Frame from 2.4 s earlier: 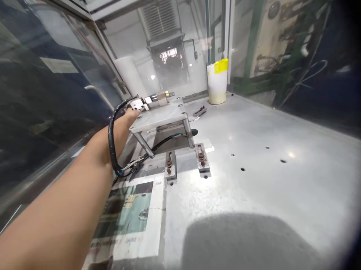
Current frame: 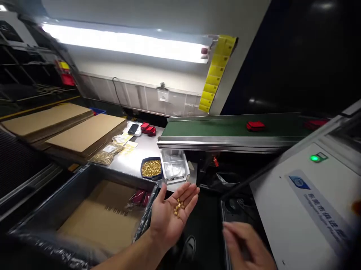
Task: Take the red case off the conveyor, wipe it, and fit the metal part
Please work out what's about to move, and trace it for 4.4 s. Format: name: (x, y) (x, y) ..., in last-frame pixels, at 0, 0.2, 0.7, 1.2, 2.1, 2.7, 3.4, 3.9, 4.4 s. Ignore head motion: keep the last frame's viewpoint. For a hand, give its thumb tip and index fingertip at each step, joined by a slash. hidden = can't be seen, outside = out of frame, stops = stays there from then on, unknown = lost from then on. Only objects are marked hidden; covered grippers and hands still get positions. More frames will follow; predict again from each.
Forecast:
handful of small brass inserts: (179, 207) (166, 215) (192, 203) (192, 181) (172, 163) (169, 161) hidden hidden (173, 161)
left hand: (171, 184)/(189, 185) (151, 191)/(176, 187) (170, 185)/(193, 174) (175, 167)/(193, 162) (160, 154)/(176, 147) (156, 152)/(173, 146) (174, 157)/(175, 155) (171, 157)/(171, 157) (171, 159)/(170, 161)
right hand: (218, 235)/(215, 228) (180, 223)/(173, 213) (200, 199)/(196, 198) (198, 180)/(194, 177) (181, 164)/(177, 159) (177, 160)/(174, 158) (177, 156)/(174, 160) (175, 158)/(175, 159) (174, 161)/(175, 161)

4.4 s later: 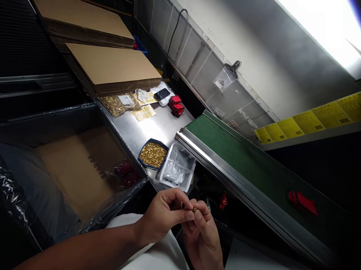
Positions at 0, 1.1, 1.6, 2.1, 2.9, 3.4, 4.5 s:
handful of small brass inserts: (195, 211) hidden hidden (202, 222) (178, 209) (177, 215) (199, 216)

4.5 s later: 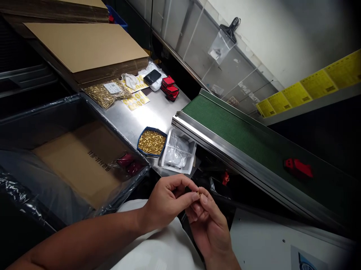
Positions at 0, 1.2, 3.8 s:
handful of small brass inserts: (199, 194) (201, 195) (215, 225)
left hand: (200, 193)/(198, 192) (198, 195)/(191, 192) (212, 192)/(228, 203)
right hand: (204, 196)/(199, 190) (204, 194)/(201, 193) outside

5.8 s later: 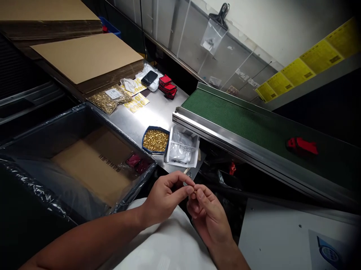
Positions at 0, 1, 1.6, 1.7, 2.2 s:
right hand: (199, 190)/(194, 190) (201, 189)/(199, 187) stops

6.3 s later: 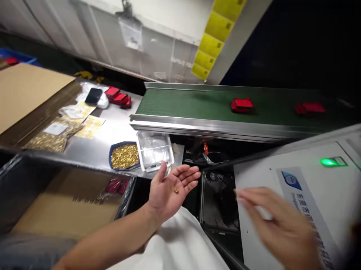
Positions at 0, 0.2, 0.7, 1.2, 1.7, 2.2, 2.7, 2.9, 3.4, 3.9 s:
handful of small brass inserts: (176, 190) (163, 192) (143, 197) hidden hidden hidden (156, 193) (154, 193) (150, 192) (151, 191)
left hand: (167, 160)/(188, 166) (149, 163)/(176, 165) (124, 173)/(152, 165) (141, 195)/(144, 188) (146, 196)/(147, 188) (150, 191)/(150, 188) (149, 199)/(147, 197) (142, 197)/(144, 195) (143, 197)/(137, 186) (144, 195)/(143, 183)
right hand: (230, 205)/(223, 194) (175, 201)/(163, 194) (147, 198)/(143, 198) (152, 193)/(152, 194) (160, 190)/(152, 192) (164, 189)/(164, 185) (165, 187)/(159, 190) (161, 187)/(157, 190) (157, 187)/(155, 187) (158, 189)/(157, 187)

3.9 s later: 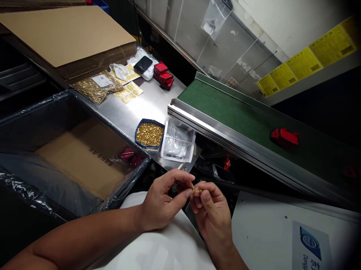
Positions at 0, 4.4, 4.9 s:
red and black case: (284, 137) (278, 133) (205, 132)
left hand: (190, 191)/(194, 180) (285, 138)/(283, 127) (196, 120)/(205, 118)

